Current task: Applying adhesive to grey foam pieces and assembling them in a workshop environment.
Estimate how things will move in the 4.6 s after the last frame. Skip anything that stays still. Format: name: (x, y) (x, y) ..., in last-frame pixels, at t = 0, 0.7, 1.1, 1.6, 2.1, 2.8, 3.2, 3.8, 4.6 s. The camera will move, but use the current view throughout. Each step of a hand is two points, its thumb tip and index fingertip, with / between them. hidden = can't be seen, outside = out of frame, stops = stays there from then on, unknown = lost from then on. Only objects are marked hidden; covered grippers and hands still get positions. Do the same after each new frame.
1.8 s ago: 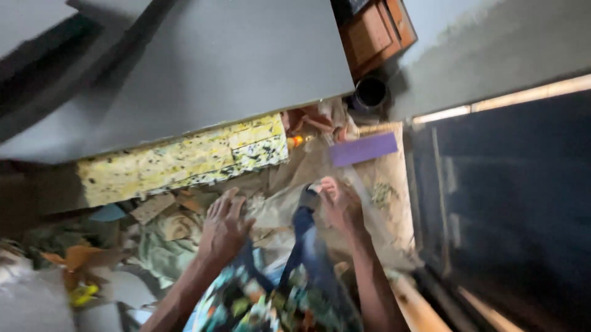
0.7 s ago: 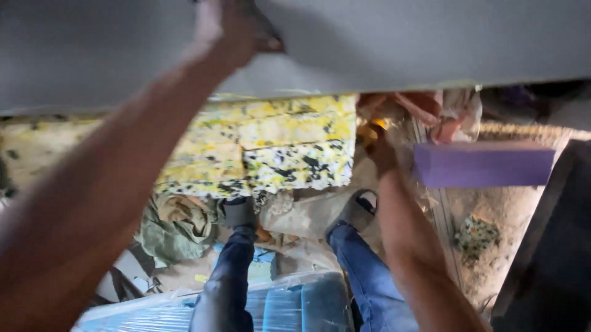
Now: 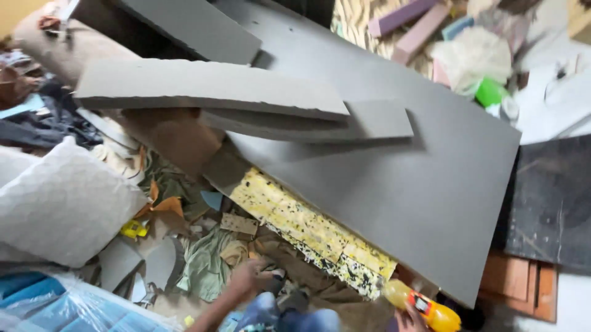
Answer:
yellow glue bottle with red label: (422, 305) (350, 212) (295, 183) (278, 186) (273, 202) (287, 197) (295, 163) (240, 134) (243, 94)
curved grey foam piece: (211, 88) (211, 88) (211, 88) (199, 89) (189, 84) (178, 134) (181, 147) (179, 172) (185, 164)
left hand: (272, 273)/(264, 269) (198, 223)/(193, 216) (161, 102)/(160, 104) (165, 58)/(154, 55) (144, 81)/(143, 63) (150, 123)/(152, 106) (155, 145)/(155, 123) (150, 172)/(149, 145) (177, 146)/(178, 127)
right hand: (407, 306)/(405, 299) (353, 203)/(360, 209) (306, 177)/(308, 189) (288, 185)/(297, 199) (286, 200)/(291, 218) (299, 196)/(304, 210) (305, 155)/(313, 171) (221, 127)/(253, 132) (222, 89)/(248, 91)

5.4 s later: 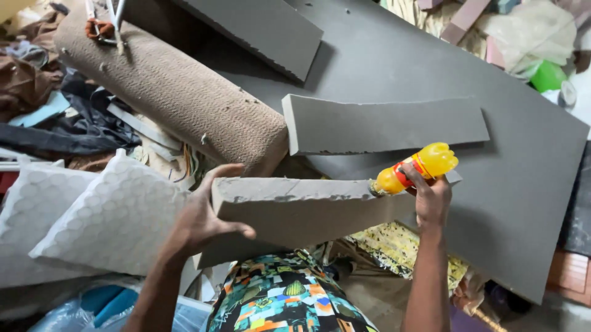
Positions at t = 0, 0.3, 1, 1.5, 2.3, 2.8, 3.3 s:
yellow glue bottle with red label: (416, 170) (432, 163) (391, 152) (392, 146) (415, 154) (402, 153) (418, 177)
curved grey foam piece: (319, 210) (315, 209) (325, 189) (327, 188) (330, 183) (326, 191) (328, 188)
left hand: (253, 237)/(241, 170) (259, 224)/(249, 192) (256, 201)/(251, 172) (261, 206)/(257, 174) (257, 204)/(252, 173) (250, 206)/(248, 176) (243, 204)/(241, 176)
right hand: (406, 167)/(418, 159) (429, 156)/(432, 154) (376, 153)/(387, 144) (377, 143)/(388, 134) (399, 153)/(409, 153) (401, 150)/(411, 145) (407, 171)/(417, 167)

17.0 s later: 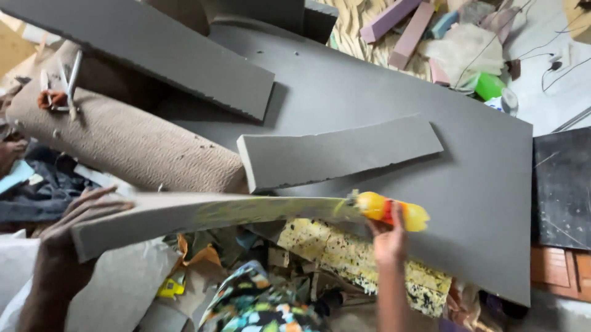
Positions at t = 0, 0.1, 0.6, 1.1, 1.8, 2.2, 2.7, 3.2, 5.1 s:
yellow glue bottle with red label: (390, 211) (411, 219) (357, 225) (348, 243) (385, 290) (322, 254) (313, 238) (329, 286) (405, 281)
curved grey foam piece: (235, 212) (238, 211) (220, 207) (227, 251) (271, 308) (292, 304) (287, 309) (262, 331) hidden
left hand: (113, 223)/(131, 212) (123, 216)/(142, 205) (129, 188)/(156, 187) (122, 258)/(164, 254) outside/(166, 324) outside outside outside unknown
right hand: (400, 206)/(398, 202) (419, 213)/(418, 209) (355, 220)/(369, 215) (338, 236)/(352, 233) (382, 281)/(394, 287) (323, 255)/(327, 243) (318, 243)/(324, 226) (322, 283)/(333, 265) (407, 273)/(416, 287)

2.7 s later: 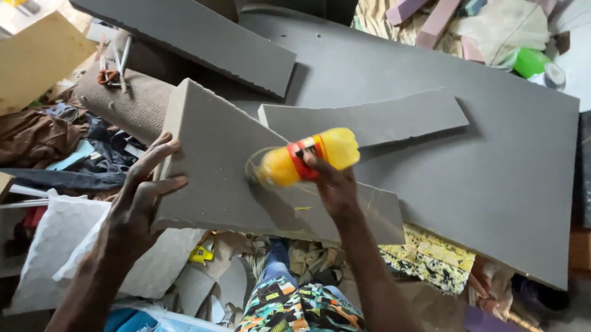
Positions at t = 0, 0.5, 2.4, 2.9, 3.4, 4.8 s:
yellow glue bottle with red label: (307, 157) (321, 199) (416, 246) (421, 240) (376, 204) (365, 212)
curved grey foam piece: (272, 180) (252, 195) hidden hidden (281, 210) (259, 215)
left hand: (183, 207)/(181, 184) (169, 208)/(170, 192) unknown
right hand: (310, 159)/(317, 148) (315, 195)/(325, 183) (417, 237)/(428, 253) (418, 235)/(429, 246) (374, 196)/(383, 201) (357, 206)/(369, 203)

